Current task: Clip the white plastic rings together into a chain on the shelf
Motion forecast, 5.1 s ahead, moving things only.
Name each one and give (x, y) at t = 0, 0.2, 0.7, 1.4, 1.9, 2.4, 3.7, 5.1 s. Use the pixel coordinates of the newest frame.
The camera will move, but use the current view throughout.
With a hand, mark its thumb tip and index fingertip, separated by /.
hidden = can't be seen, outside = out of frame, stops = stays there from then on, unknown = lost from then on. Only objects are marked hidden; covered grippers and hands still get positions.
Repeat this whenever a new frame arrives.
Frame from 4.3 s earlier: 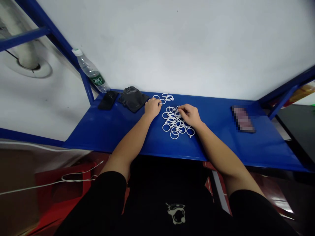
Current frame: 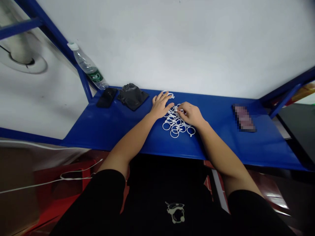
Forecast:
white plastic ring: hidden (169, 97) (167, 100) (171, 97) (179, 104) (181, 105) hidden hidden
small bunch of white rings: (167, 94) (167, 94) (167, 94) (167, 94) (167, 94) (167, 94) (163, 94) (177, 102)
left hand: (173, 103)/(173, 97) (174, 105)/(173, 98) (168, 102)/(169, 102) (167, 100)/(169, 100) (175, 105)/(177, 103) (176, 105)/(178, 105) (171, 102)/(169, 98) (178, 103)/(178, 104)
right hand: (177, 111)/(177, 111) (175, 115)/(174, 115) (176, 113)/(174, 114) (178, 109)/(176, 105) (177, 109)/(177, 98) (177, 109)/(177, 98) (177, 107)/(177, 105) (177, 110)/(176, 106)

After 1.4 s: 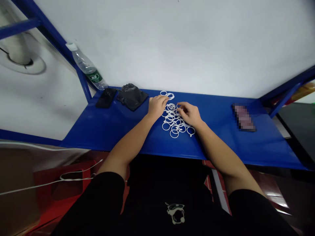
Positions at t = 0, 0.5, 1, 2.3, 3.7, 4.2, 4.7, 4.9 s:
white plastic ring: (170, 97) (179, 104) (181, 105) hidden hidden hidden hidden hidden
small bunch of white rings: (166, 94) (166, 94) (166, 94) (163, 94) (177, 102) stops
left hand: (167, 100)/(169, 100) (174, 105)/(177, 103) (176, 105)/(178, 105) (171, 102)/(169, 98) (178, 103)/(178, 104) (179, 105)/(178, 107) stops
right hand: (178, 109)/(176, 105) (177, 109)/(177, 98) (177, 109)/(177, 98) (177, 107)/(176, 105) (177, 110)/(176, 106) (179, 108)/(177, 110) (180, 108)/(179, 106) (179, 108)/(179, 108)

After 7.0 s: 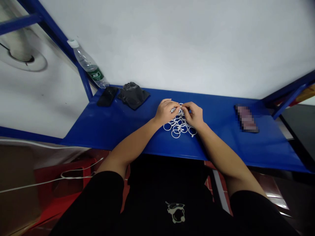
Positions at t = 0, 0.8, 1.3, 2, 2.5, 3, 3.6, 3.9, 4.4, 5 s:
white plastic ring: hidden hidden hidden (180, 108) (182, 109) (180, 108) (181, 109) (182, 110) (186, 101) (185, 100)
left hand: (179, 106)/(179, 108) (178, 108)/(176, 102) (180, 109)/(177, 109) (177, 107)/(178, 109) (176, 106)/(177, 106) (176, 108)/(179, 106) (179, 109)/(178, 110) (180, 111)/(179, 111) (177, 113)/(181, 110) (176, 112)/(179, 112)

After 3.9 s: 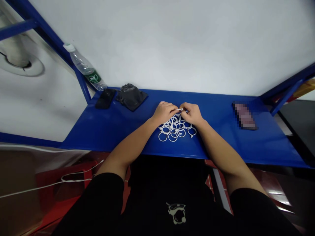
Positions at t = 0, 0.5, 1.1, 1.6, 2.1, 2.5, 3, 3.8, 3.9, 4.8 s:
white plastic ring: (181, 109) (184, 100) stops
white plastic ring: hidden hidden (177, 114) (175, 107) (178, 106) (180, 106) (181, 105) (176, 104) stops
left hand: (179, 111)/(177, 111) (176, 113)/(179, 110) (174, 112)/(178, 112) (173, 104)/(174, 103) (175, 106)/(174, 107) (176, 108)/(175, 110) (175, 107)/(175, 103) (177, 113)/(177, 111) (176, 112)/(177, 111) (178, 110)/(179, 110)
right hand: (182, 111)/(179, 112) (185, 107)/(181, 100) (182, 105)/(179, 104) (177, 109)/(176, 108) (182, 107)/(177, 105) (184, 108)/(178, 107) (183, 104)/(181, 101) (181, 109)/(181, 110) (180, 113)/(181, 114) (182, 109)/(179, 109)

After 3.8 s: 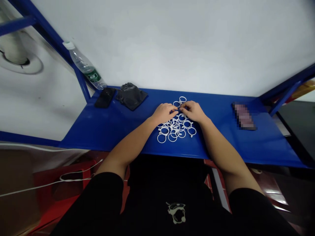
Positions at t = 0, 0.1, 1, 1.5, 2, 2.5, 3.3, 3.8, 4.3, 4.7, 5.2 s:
white plastic ring: (182, 117) (182, 117) (181, 111) (178, 109) (178, 109) (179, 110) (179, 102) stops
white plastic ring: hidden hidden hidden hidden (177, 114) (176, 116) (173, 109) (174, 106) (176, 108) stops
left hand: (177, 112)/(177, 111) (176, 112)/(177, 111) (177, 109)/(178, 110) (174, 111)/(175, 112) (174, 110)/(176, 111) (173, 112)/(177, 112) (172, 106)/(176, 105) (170, 106)/(176, 103) (172, 106)/(176, 105) (175, 108)/(177, 109) (175, 108)/(177, 109)
right hand: (180, 109)/(180, 110) (180, 113)/(180, 113) (182, 109)/(178, 108) (177, 110)/(176, 108) (179, 111)/(178, 110) (183, 111)/(180, 114) (185, 107)/(179, 104) (179, 110)/(176, 109) (179, 107)/(176, 102) (178, 109)/(175, 108) (179, 109)/(176, 109)

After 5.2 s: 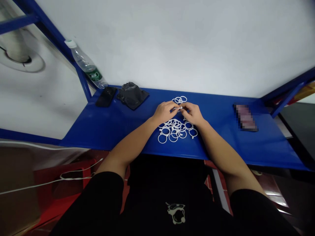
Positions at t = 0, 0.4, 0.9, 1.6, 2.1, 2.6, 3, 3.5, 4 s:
white plastic ring: (179, 108) (180, 108) (182, 100) (186, 103) (186, 103) (186, 103) (186, 103) (186, 103) hidden
white plastic ring: hidden hidden (187, 117) (184, 115) (178, 108) (171, 104) (171, 101) (169, 102) (169, 103)
white plastic ring: hidden hidden hidden hidden hidden hidden (172, 119) (171, 118) (180, 107)
left hand: (176, 108)/(178, 109) (178, 110)/(178, 110) (176, 108)/(178, 104) (178, 111)/(179, 109) (176, 106)/(178, 103) (169, 99)/(172, 96) (169, 99)/(172, 98) (168, 100)/(172, 99) (167, 102)/(172, 103)
right hand: (180, 109)/(177, 109) (183, 110)/(180, 111) (185, 105)/(181, 99) (185, 111)/(185, 113) (182, 107)/(182, 106) (175, 114)/(173, 113) (170, 118)/(169, 118) (170, 117)/(169, 119) (180, 103)/(181, 104)

